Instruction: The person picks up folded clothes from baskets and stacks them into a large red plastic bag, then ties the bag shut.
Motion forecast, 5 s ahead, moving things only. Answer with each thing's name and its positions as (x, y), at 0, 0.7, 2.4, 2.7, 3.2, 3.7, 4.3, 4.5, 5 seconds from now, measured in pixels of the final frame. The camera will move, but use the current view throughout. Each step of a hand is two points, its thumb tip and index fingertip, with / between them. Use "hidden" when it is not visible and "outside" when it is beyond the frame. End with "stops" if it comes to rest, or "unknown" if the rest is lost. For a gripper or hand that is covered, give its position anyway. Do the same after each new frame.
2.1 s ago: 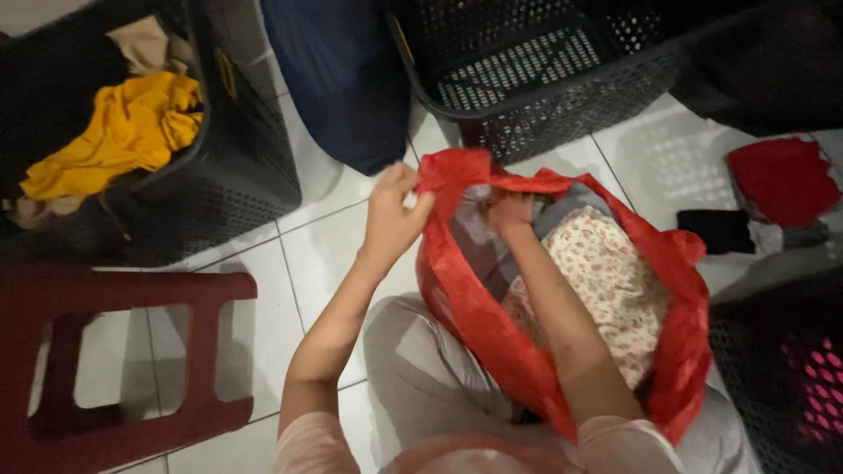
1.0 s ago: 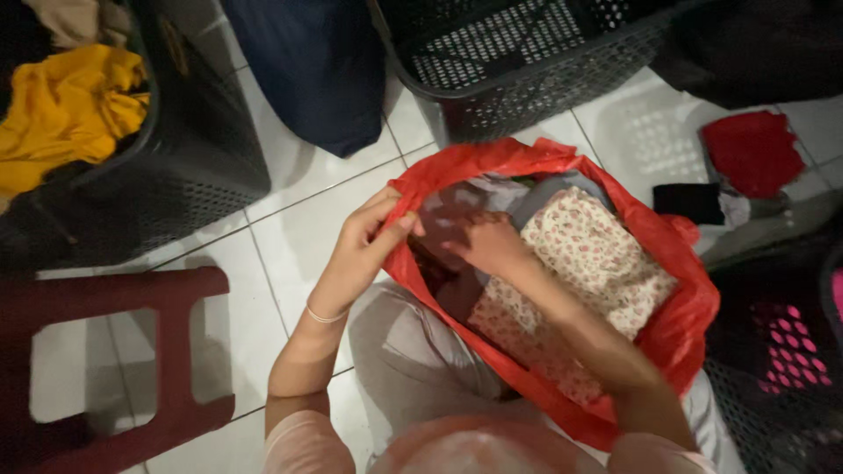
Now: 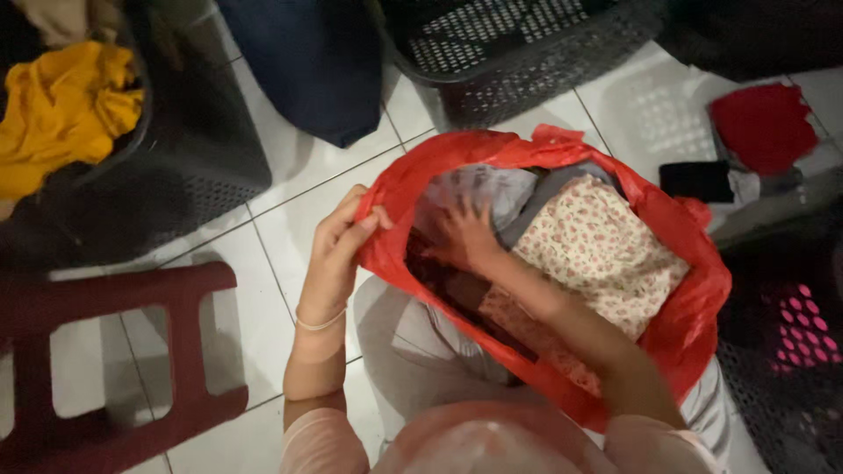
large red plastic bag: (547, 274) (525, 273) (462, 244) (491, 269) (530, 273) (606, 278) (595, 287) stops
folded gray garment: (472, 204) (504, 203) stops
folded clothes with bright pink top: outside outside (799, 310) outside outside (470, 260) (482, 252) (480, 252) (468, 266)
left hand: (376, 219)/(384, 229) (365, 224)/(368, 241) (328, 211)/(336, 212) (359, 215)/(367, 213) (402, 215)/(419, 193) (408, 250)/(434, 229) (436, 259)/(455, 245) (437, 267)/(461, 248) (407, 249)/(429, 240)
right hand: (428, 255)/(436, 211) (746, 331)/(780, 323) (841, 320)/(823, 310) outside outside/(837, 312) (455, 233)/(432, 207) (410, 271)/(410, 232) (410, 264)/(409, 235) (468, 231)/(462, 222)

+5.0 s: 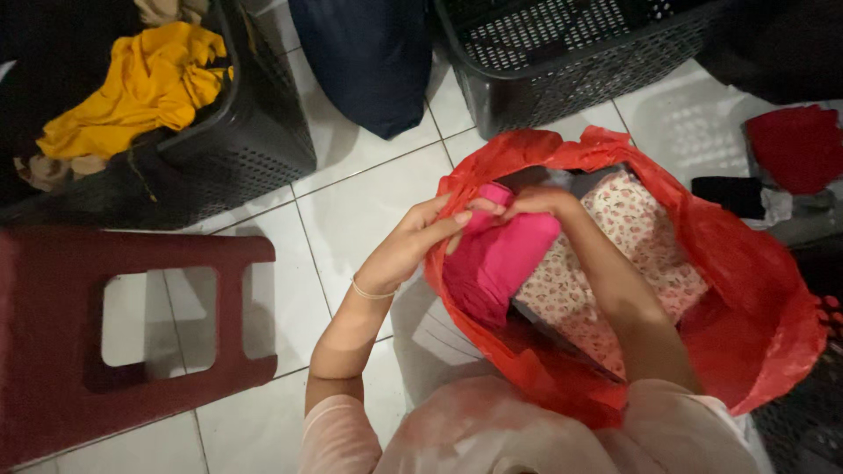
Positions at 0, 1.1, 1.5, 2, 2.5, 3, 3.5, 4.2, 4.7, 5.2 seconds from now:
large red plastic bag: (619, 276) (615, 280) (612, 280) (613, 267) (602, 273) (568, 229) stops
folded clothes with bright pink top: (498, 261) (507, 236) (499, 237) (519, 217) (519, 209) (513, 197) stops
left hand: (465, 220)/(483, 215) (483, 204)/(506, 195) (480, 197)/(499, 187) (485, 204)/(506, 195) (499, 198)/(512, 181) (606, 236)/(612, 179) (623, 298)/(643, 272) (572, 274)/(585, 254) (621, 305)/(630, 296) outside
right hand: (502, 226)/(496, 219) (464, 242)/(463, 210) (498, 194)/(512, 155) (530, 185)/(526, 168) (462, 235)/(481, 182) (787, 245)/(779, 199) (748, 316)/(798, 287) (717, 306)/(775, 277) outside outside

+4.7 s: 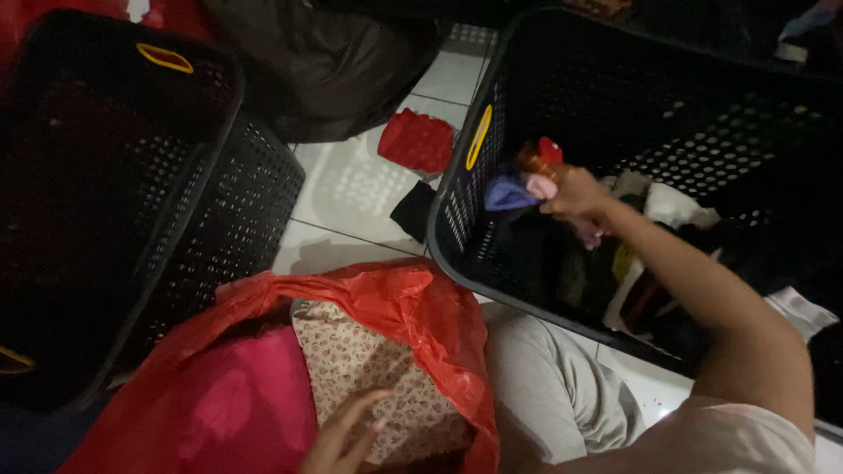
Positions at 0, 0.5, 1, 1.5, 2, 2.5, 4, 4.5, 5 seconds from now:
large red plastic bag: (296, 375) (296, 375) (296, 375) (296, 375) (296, 375) (296, 375) (296, 375) (320, 411) (358, 369)
red and orange plaid clothes stack: (540, 187) (610, 279) outside outside outside (331, 401) (226, 449) (229, 447) outside
left hand: (381, 421)/(390, 394) (447, 297)/(447, 267) (432, 321)/(466, 294) (273, 427)/(312, 364) outside/(246, 454) (283, 404)/(264, 381) outside (105, 453)/(26, 433) (199, 472)/(145, 431)
right hand: (543, 209)/(542, 182) (590, 290)/(589, 227) outside outside outside (395, 386)/(392, 371) (289, 400)/(311, 352) (283, 405)/(304, 352) (287, 326)/(281, 300)

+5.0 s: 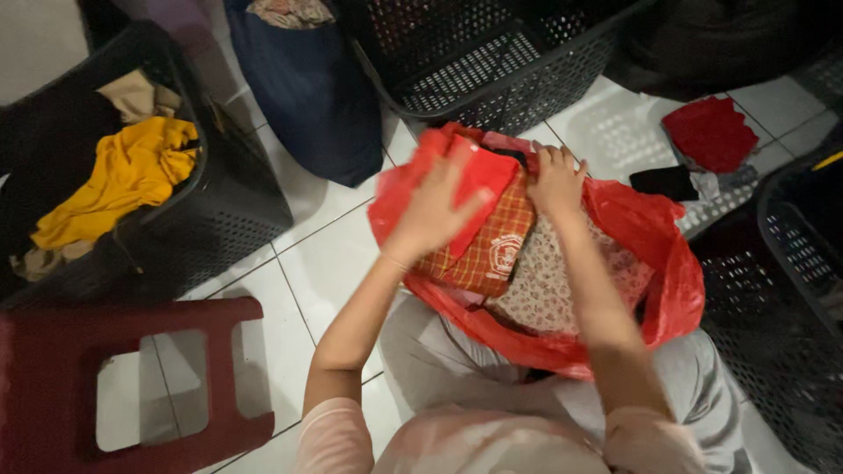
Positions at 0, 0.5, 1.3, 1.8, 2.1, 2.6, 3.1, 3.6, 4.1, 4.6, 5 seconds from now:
large red plastic bag: (537, 250) (545, 232) (547, 234) (550, 226) (559, 226) (555, 234) (567, 230) (571, 224) (563, 225) stops
red and orange plaid clothes stack: (477, 221) (466, 214) (472, 204) (488, 202) (475, 216) (484, 199) stops
left hand: (486, 200)/(467, 153) (460, 218)/(459, 176) (393, 190)/(382, 182) (448, 211)/(443, 201) (439, 220)/(413, 186) (643, 407)/(664, 351) (643, 396)/(663, 367) (648, 390)/(658, 359) (649, 387)/(652, 357) (639, 381)/(645, 353) (629, 379)/(635, 349)
right hand: (528, 178)/(539, 157) (511, 155)/(503, 137) (420, 232)/(418, 190) (424, 231)/(420, 208) (472, 227)/(473, 195) (812, 297)/outside outside outside/(842, 376) outside outside/(834, 408) outside/(822, 402)

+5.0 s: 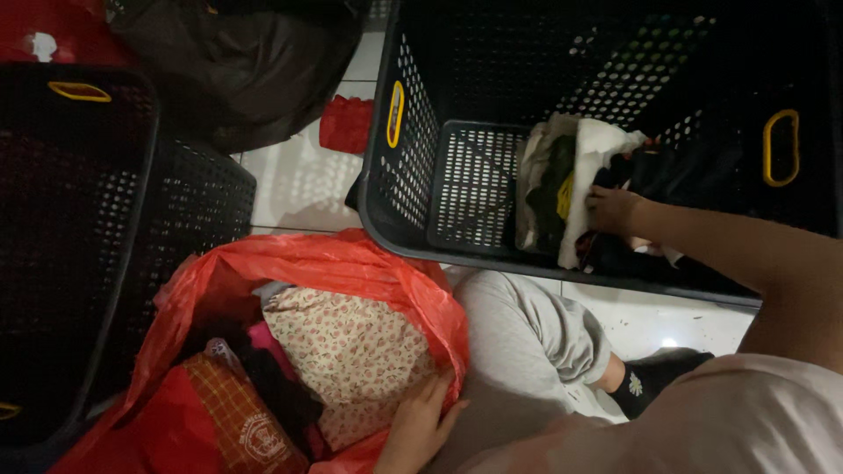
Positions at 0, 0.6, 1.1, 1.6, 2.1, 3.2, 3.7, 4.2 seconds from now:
large red plastic bag: (290, 362) (300, 337) (330, 310) (291, 343) (269, 390) (299, 380) (299, 380) (319, 350)
black clothes stack with white sock: (659, 211) (666, 210) (606, 214) (598, 218) hidden (293, 390) (306, 371) (294, 392)
left hand: (464, 403)/(448, 370) (457, 394)/(444, 363) (436, 380)/(428, 351) (449, 386)/(442, 361) (421, 406)/(407, 369) (270, 437)/(246, 408) (333, 365)/(284, 338) (341, 347)/(307, 326)
right hand: (626, 236)/(597, 230) (645, 223)/(618, 182) (593, 223)/(587, 177) (593, 218)/(587, 182) unknown

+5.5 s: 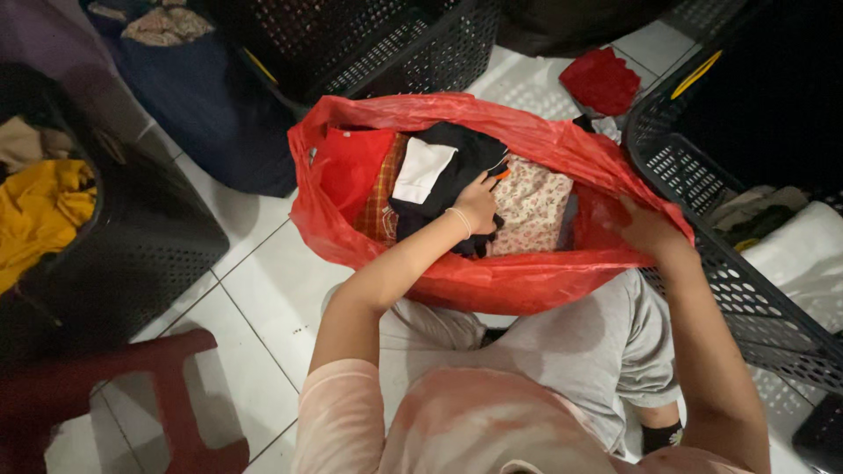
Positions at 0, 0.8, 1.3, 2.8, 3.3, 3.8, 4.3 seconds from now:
large red plastic bag: (481, 204) (453, 196) (427, 205) stops
white, green and beige clothes stack: (784, 244) (784, 244) (760, 277) (750, 271) (779, 270) outside (671, 187)
left hand: (492, 226)/(482, 210) (496, 227)/(500, 210) (504, 219)/(511, 205) (510, 218)/(515, 204) (511, 216)/(515, 202) (500, 220)/(498, 209) (508, 216)/(507, 204)
right hand: (603, 224)/(623, 195) (710, 253)/(683, 222) (741, 272)/(705, 237) (712, 258)/(664, 240) (756, 274)/(723, 244) outside (601, 200)/(610, 182)

